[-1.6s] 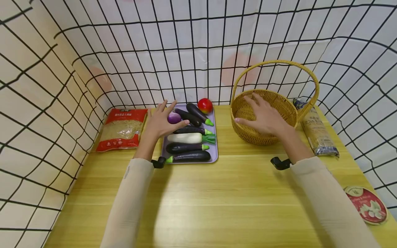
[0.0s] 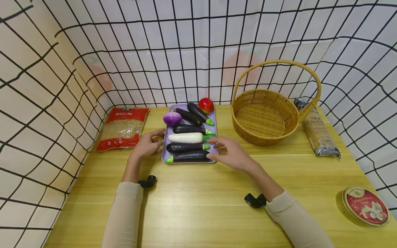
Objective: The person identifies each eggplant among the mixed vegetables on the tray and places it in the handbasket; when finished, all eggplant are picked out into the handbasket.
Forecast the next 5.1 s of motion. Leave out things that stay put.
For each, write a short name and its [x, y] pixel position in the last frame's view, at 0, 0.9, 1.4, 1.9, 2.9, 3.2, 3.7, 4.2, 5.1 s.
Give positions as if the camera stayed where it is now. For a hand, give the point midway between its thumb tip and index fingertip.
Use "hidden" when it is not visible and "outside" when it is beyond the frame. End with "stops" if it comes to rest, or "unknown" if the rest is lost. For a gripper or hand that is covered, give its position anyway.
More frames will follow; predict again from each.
dark eggplant with green stem: [189, 157] [190, 157] [191, 152] [207, 141] [260, 109] [261, 108] [259, 109] [259, 112] [258, 115]
right hand: [210, 149] [202, 156] [205, 152] [223, 142] [272, 112] [273, 110] [271, 110] [272, 107] [245, 122]

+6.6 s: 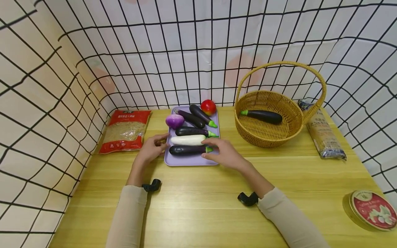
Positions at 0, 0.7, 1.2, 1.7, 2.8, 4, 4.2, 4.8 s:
dark eggplant with green stem: [190, 150] [189, 153] [190, 152] [202, 146] [260, 118] stops
right hand: [205, 149] [200, 154] [201, 152] [214, 146] [270, 121] [270, 116] [269, 115] [256, 118]

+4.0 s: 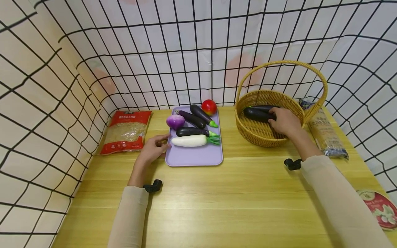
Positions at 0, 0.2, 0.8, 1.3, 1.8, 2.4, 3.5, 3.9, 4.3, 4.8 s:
dark eggplant with green stem: [195, 132] [195, 132] [195, 132] [195, 132] [195, 132] [195, 132] [195, 133] [197, 131] [201, 128] [214, 125]
right hand: [271, 116] [270, 115] [257, 118] [233, 125] [219, 130] [214, 129] [209, 133] [212, 129] [216, 127] [231, 126]

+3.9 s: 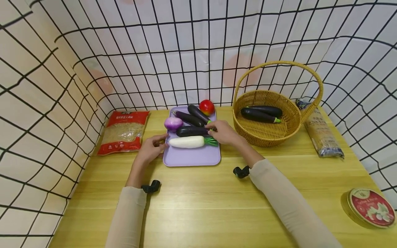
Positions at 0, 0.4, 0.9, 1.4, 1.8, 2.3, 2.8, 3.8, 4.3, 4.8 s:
dark eggplant with green stem: [195, 131] [199, 128] [212, 125] [238, 120] [258, 115] [258, 121] stops
right hand: [209, 129] [214, 127] [228, 126] [256, 122] [275, 118] [272, 121] [270, 122] [238, 119] [215, 124] [207, 126]

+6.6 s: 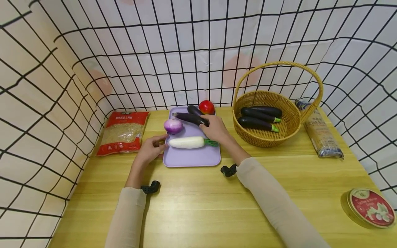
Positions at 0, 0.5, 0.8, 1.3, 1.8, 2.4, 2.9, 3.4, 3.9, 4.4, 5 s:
slender curved dark eggplant: [191, 118] [205, 114] [217, 111] [245, 113] [265, 121] [270, 127] [267, 129] stops
right hand: [202, 121] [218, 115] [230, 113] [258, 116] [279, 122] [279, 128] [275, 129] [274, 124] [256, 119] [226, 119] [212, 118]

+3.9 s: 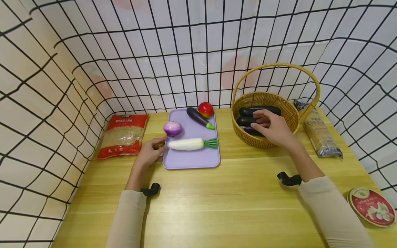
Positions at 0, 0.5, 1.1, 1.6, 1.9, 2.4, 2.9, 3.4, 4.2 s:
dark eggplant with green stem: [200, 118] [200, 118] [200, 118] [198, 117] [198, 116] [198, 117] [196, 117] [199, 116] [236, 117]
right hand: [255, 120] [224, 120] [211, 120] [207, 121] [207, 121] [206, 121] [207, 120] [211, 119] [248, 119]

